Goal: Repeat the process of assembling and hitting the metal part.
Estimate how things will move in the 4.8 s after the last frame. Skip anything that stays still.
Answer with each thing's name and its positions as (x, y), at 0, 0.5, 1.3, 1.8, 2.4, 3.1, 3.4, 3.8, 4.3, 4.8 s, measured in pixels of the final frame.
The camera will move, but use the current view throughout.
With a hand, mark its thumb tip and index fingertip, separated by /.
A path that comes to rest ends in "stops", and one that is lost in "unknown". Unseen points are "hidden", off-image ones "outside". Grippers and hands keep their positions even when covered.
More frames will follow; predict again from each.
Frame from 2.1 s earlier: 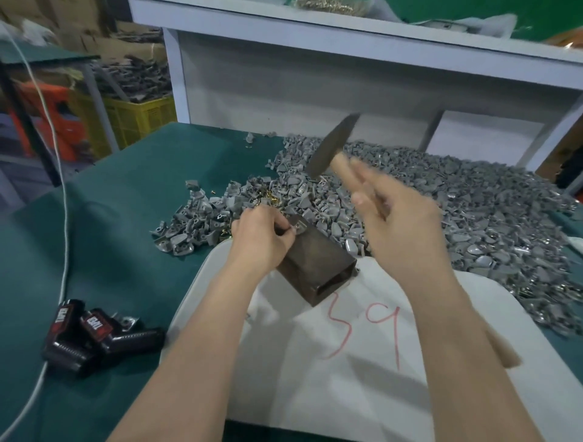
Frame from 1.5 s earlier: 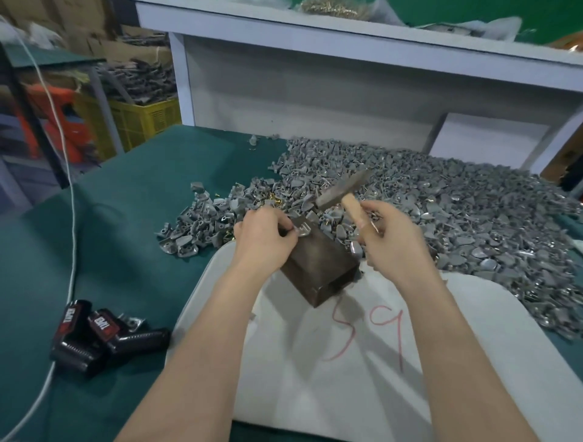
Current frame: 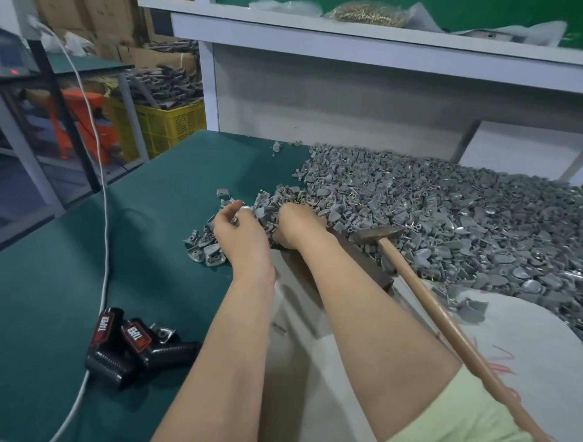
small grey metal part: hidden hidden (234, 194) (240, 187) (264, 189) (346, 245) (341, 242) (339, 243) (345, 246) (337, 240)
left hand: (242, 216)/(241, 203) (244, 212)/(244, 198) (230, 201)/(230, 200) (236, 191)/(235, 192) (259, 193)/(259, 192) (340, 245)/(342, 244) (337, 246)/(340, 244) (333, 244)/(338, 243) (335, 242)/(339, 245) (334, 240)/(334, 239)
right hand: (282, 230)/(283, 230) (285, 212)/(284, 214) (282, 231)/(283, 231) (282, 227)/(286, 222) (282, 227)/(279, 223) (358, 235)/(354, 234) (347, 237)/(342, 237) (349, 234)/(344, 230) (356, 233)/(346, 231) (342, 234)/(339, 239)

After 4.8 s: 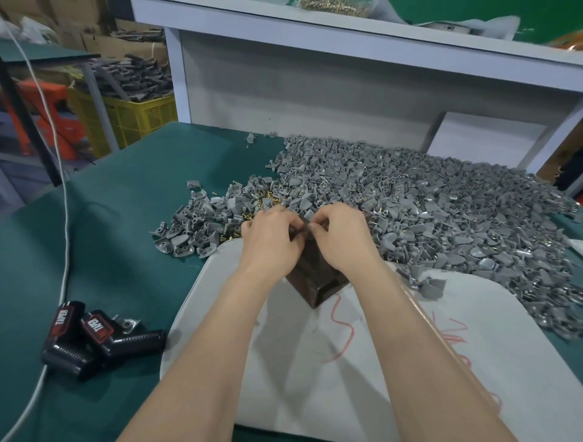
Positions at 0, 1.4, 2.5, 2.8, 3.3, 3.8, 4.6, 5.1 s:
wooden-handled hammer: (394, 278) (394, 278) (353, 223) (343, 221) (357, 184) (364, 237) (352, 234) (343, 232)
small grey metal part: (306, 227) (307, 229) (304, 231) (305, 231) (307, 228) (293, 218) hidden hidden
left hand: (302, 226)/(303, 226) (301, 228)/(303, 229) (300, 225)/(300, 230) (298, 225)/(300, 229) (296, 226)/(298, 230) (290, 213)/(293, 215) (212, 203)/(209, 191) (216, 202)/(213, 188)
right hand: (310, 220)/(308, 225) (313, 218)/(314, 222) (347, 226)/(333, 197) (336, 227)/(320, 196) (352, 203)/(347, 165) (354, 227)/(361, 234) (290, 185)/(290, 170) (264, 202)/(258, 202)

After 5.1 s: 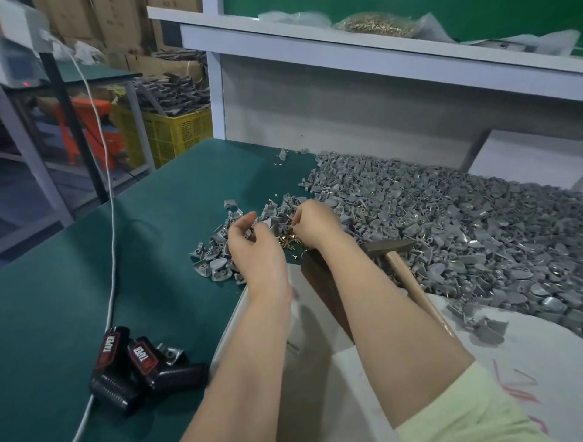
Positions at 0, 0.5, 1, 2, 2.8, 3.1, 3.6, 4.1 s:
small grey metal part: hidden hidden (268, 220) (270, 208) (343, 232) (359, 264) (358, 263) (352, 259)
left hand: (257, 226)/(255, 212) (261, 226)/(257, 211) (268, 221)/(271, 208) (268, 213)/(266, 208) (334, 234)/(339, 230) (353, 258)/(355, 252) (351, 258)/(353, 258) (347, 257)/(347, 251)
right hand: (300, 224)/(293, 223) (327, 206)/(329, 197) (318, 206)/(315, 214) (293, 239)/(292, 233) (364, 215)/(362, 211) (381, 246)/(376, 240) (362, 251)/(359, 252) (362, 252)/(358, 254)

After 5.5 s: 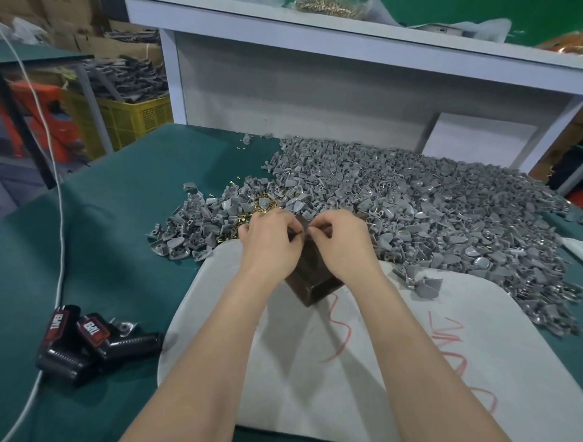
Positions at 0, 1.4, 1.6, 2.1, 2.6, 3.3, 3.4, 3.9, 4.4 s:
wooden-handled hammer: hidden (358, 245) (357, 244) (374, 182) (342, 225) (353, 221) (364, 229) hidden hidden
small grey metal part: (306, 231) (310, 233) (308, 232) (307, 231) (305, 235) (306, 230) (304, 227) (313, 215) hidden
left hand: (298, 225)/(301, 226) (302, 227)/(301, 230) (302, 227)/(300, 230) (299, 226)/(299, 232) (297, 225)/(298, 229) (295, 225)/(298, 231) (295, 222)/(297, 228) (306, 214)/(311, 208) (276, 128)/(273, 124)
right hand: (311, 226)/(307, 227) (355, 243)/(362, 258) (351, 247)/(356, 247) (369, 193)/(375, 161) (340, 231)/(327, 202) (350, 226)/(349, 201) (356, 226)/(359, 212) (318, 215)/(313, 214) (287, 141)/(293, 135)

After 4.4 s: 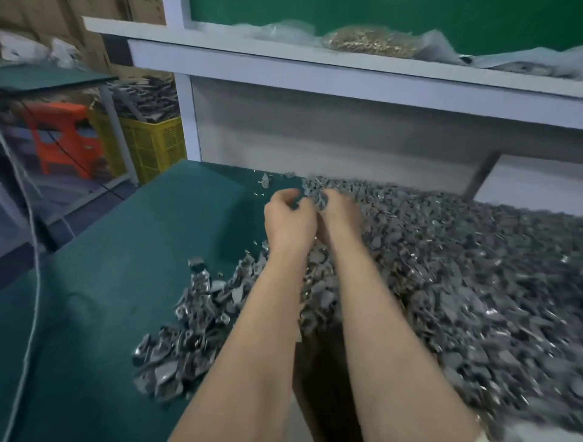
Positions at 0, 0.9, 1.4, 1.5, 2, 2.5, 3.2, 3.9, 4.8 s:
small grey metal part: hidden hidden hidden hidden hidden (275, 216) (298, 321) (218, 313) (295, 305)
small grey metal piece: hidden hidden (266, 177) (266, 177) (264, 205) (290, 211) (362, 322) hidden hidden
left hand: (302, 198)/(298, 189) (273, 192)/(274, 195) (262, 239)/(263, 243) (259, 233)/(258, 239) (255, 199)/(254, 199) (265, 212)/(273, 209) (287, 325)/(296, 316) (217, 323)/(223, 313) (296, 318)/(296, 292)
right hand: (314, 202)/(321, 192) (307, 198)/(312, 189) (310, 194)/(307, 192) (283, 194)/(279, 181) (267, 193)/(269, 187) (294, 200)/(283, 216) (370, 309)/(366, 299) (366, 275)/(385, 238) (303, 314)/(298, 298)

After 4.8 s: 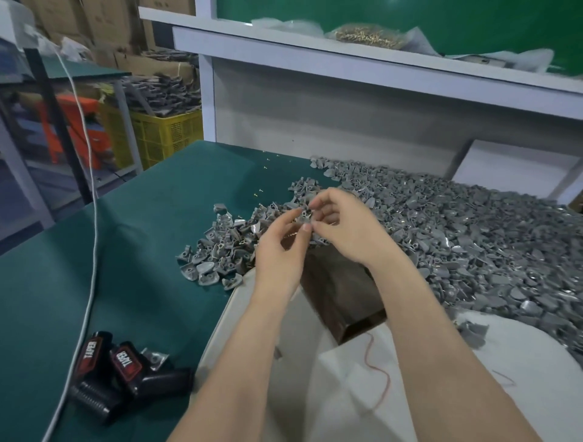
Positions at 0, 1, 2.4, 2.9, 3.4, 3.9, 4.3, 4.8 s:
small grey metal part: (305, 215) (265, 215) (339, 240) (346, 260) (336, 256) stops
left hand: (306, 223)/(306, 207) (260, 219)/(259, 214) (320, 252)/(335, 234) (337, 260)/(340, 258) (333, 255)/(334, 255) (330, 254)/(331, 254) (326, 255)/(329, 256) (331, 253)/(333, 256)
right hand: (311, 224)/(308, 209) (304, 219)/(299, 222) (355, 244)/(347, 238) (352, 242)/(348, 241) (340, 251)/(336, 251) (343, 248)/(339, 252) (342, 245)/(342, 240) (342, 250)/(337, 247)

